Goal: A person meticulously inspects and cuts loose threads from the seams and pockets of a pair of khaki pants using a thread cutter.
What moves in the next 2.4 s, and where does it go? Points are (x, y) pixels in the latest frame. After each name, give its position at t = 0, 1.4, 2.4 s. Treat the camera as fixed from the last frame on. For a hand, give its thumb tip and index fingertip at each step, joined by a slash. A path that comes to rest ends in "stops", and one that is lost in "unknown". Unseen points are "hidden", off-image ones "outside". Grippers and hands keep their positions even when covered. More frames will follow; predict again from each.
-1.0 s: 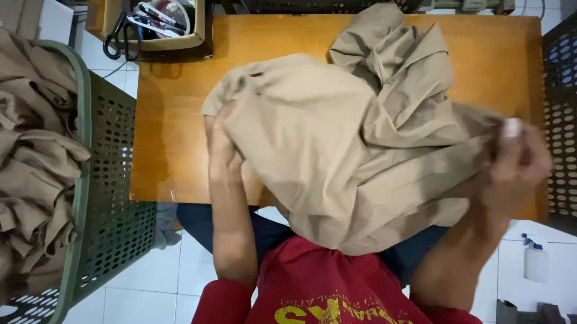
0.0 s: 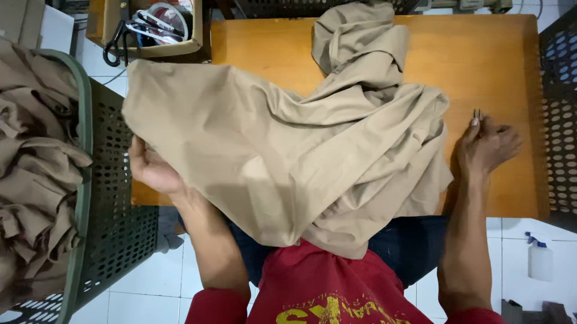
khaki pants: (311, 144) (330, 148) (334, 148)
left hand: (137, 140)/(141, 117) (290, 171)/(291, 166) (286, 165)/(283, 157)
right hand: (477, 118)/(483, 120) (356, 53)/(364, 56) (444, 164)/(448, 165)

